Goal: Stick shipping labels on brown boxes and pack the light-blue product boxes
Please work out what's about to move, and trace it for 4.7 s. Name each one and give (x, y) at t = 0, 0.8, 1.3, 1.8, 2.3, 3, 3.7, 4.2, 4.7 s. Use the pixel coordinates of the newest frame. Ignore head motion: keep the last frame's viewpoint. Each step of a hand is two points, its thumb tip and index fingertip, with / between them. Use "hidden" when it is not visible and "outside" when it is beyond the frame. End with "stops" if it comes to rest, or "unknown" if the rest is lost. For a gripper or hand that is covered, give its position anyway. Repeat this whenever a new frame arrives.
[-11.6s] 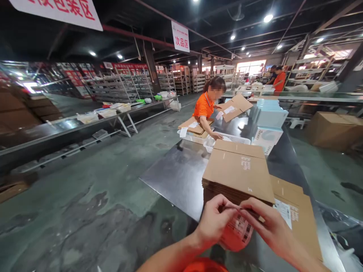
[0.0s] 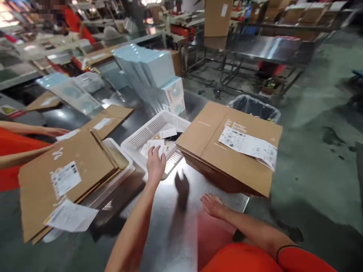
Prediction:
strip of white shipping labels: (248, 147) (249, 158) (256, 161) (253, 153) (305, 171) (261, 194) (283, 180) (284, 161) (278, 166)
flattened brown cardboard box: (230, 145) (230, 145) (230, 145) (230, 145) (230, 145) (230, 145) (240, 106) (260, 117) (260, 117)
white shipping label: hidden (250, 142) (254, 144) (252, 141) (232, 141) (233, 131) (239, 107) (254, 122) (254, 122)
white shipping label: hidden hidden hidden hidden hidden hidden hidden (284, 154) (276, 159)
left hand: (163, 153)/(161, 145) (306, 175)/(280, 174) (329, 169)/(299, 168) (306, 171)/(288, 167) outside/(342, 174) (281, 188)/(264, 179) (320, 167)/(294, 170) (314, 153)/(294, 154) (306, 158)/(304, 170)

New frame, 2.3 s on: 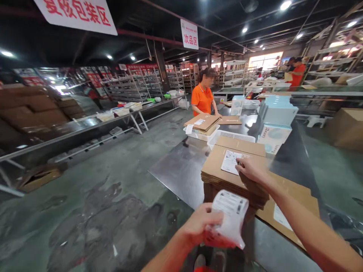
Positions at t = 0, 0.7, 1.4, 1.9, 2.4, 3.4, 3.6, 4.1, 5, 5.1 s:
strip of white shipping labels: (228, 218) (204, 192) (214, 194) (237, 218) (229, 208) (235, 211) (228, 192) (226, 192) (234, 217) (232, 213)
flattened brown cardboard box: (235, 164) (235, 164) (285, 177) (297, 213) (297, 213) (297, 213) (297, 213) (297, 213) hidden hidden
flattened brown cardboard box: hidden hidden (246, 165) (246, 165) (246, 165) (246, 165) (246, 165) (250, 164) (297, 211) (297, 211)
white shipping label: (232, 162) (238, 158) (287, 180) (292, 216) (292, 216) (292, 216) (292, 216) (292, 216) hidden hidden
white shipping label: hidden hidden hidden (239, 205) (231, 196) (245, 166) (245, 166) (245, 164) (292, 213) (292, 213)
white shipping label: hidden hidden hidden hidden hidden hidden (229, 179) (228, 172) (238, 204) (236, 200)
left hand: (224, 215)/(225, 213) (207, 177)/(211, 174) (226, 195)/(221, 192) (247, 220)/(244, 216) (231, 193)/(224, 199) (242, 209)/(243, 215) (237, 199)/(235, 199) (238, 188)/(234, 188) (240, 198)/(235, 196) (236, 189)/(229, 195)
right hand: (238, 165)/(237, 164) (222, 153)/(226, 148) (324, 203)/(317, 201) (258, 204)/(247, 188) (237, 179)/(236, 182) (316, 197)/(314, 196) (320, 186)/(306, 183) (273, 168)/(273, 165) (243, 195)/(240, 199) (239, 189)/(238, 193)

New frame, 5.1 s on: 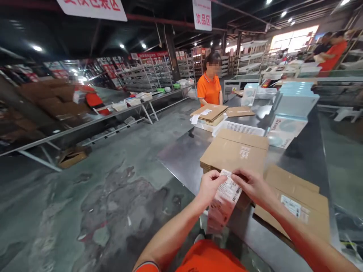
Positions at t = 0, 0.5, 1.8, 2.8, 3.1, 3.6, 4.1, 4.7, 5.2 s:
strip of white shipping labels: (225, 199) (202, 190) (234, 212) (198, 160) (228, 184) (248, 226) (235, 242) (218, 186) (205, 174)
flattened brown cardboard box: hidden hidden (234, 156) (234, 156) (257, 166) (291, 213) stops
white shipping label: (229, 187) (233, 156) (288, 210) (288, 210) (288, 210) hidden hidden hidden hidden
white shipping label: hidden (206, 180) (234, 198) (229, 157) (258, 168) (274, 209) stops
white shipping label: hidden hidden hidden (201, 151) (233, 178) (258, 223) (242, 188) (229, 160) (233, 156)
left hand: (228, 177)/(222, 182) (203, 190)/(203, 194) (236, 219)/(235, 201) (199, 159)/(201, 160) (224, 191)/(230, 193) (229, 246)/(237, 248) (229, 235)/(232, 226) (212, 196)/(211, 197) (206, 161)/(207, 160)
right hand: (231, 177)/(231, 181) (234, 145)/(237, 137) (242, 189)/(241, 192) (208, 169)/(210, 158) (284, 172)/(290, 169) unknown

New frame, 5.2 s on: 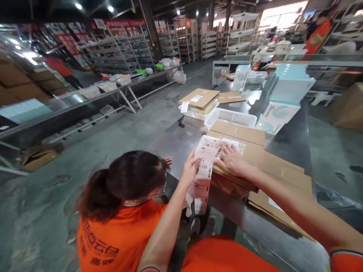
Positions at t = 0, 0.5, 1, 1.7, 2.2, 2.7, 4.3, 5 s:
strip of white shipping labels: (203, 172) (254, 218) (251, 267) outside outside outside (227, 204) (236, 232)
flattened brown cardboard box: (237, 147) (294, 188) (284, 206) (284, 206) (284, 206) (284, 206) (284, 206) hidden
flattened brown cardboard box: hidden (229, 150) (229, 150) (229, 150) (229, 150) (229, 150) (299, 181) (320, 223)
white shipping label: (230, 147) (295, 189) (286, 203) (286, 203) (286, 203) (286, 203) (286, 203) hidden
white shipping label: hidden (269, 212) (257, 260) outside outside outside (299, 185) (307, 227)
left hand: (203, 158)/(204, 156) (254, 229)/(252, 223) outside/(245, 269) outside outside outside (221, 207)/(223, 206) (237, 213)/(230, 211)
right hand: (217, 159)/(218, 148) (316, 209)/(319, 205) (253, 250)/(252, 246) outside outside outside (323, 198)/(316, 203) (240, 217)/(242, 221)

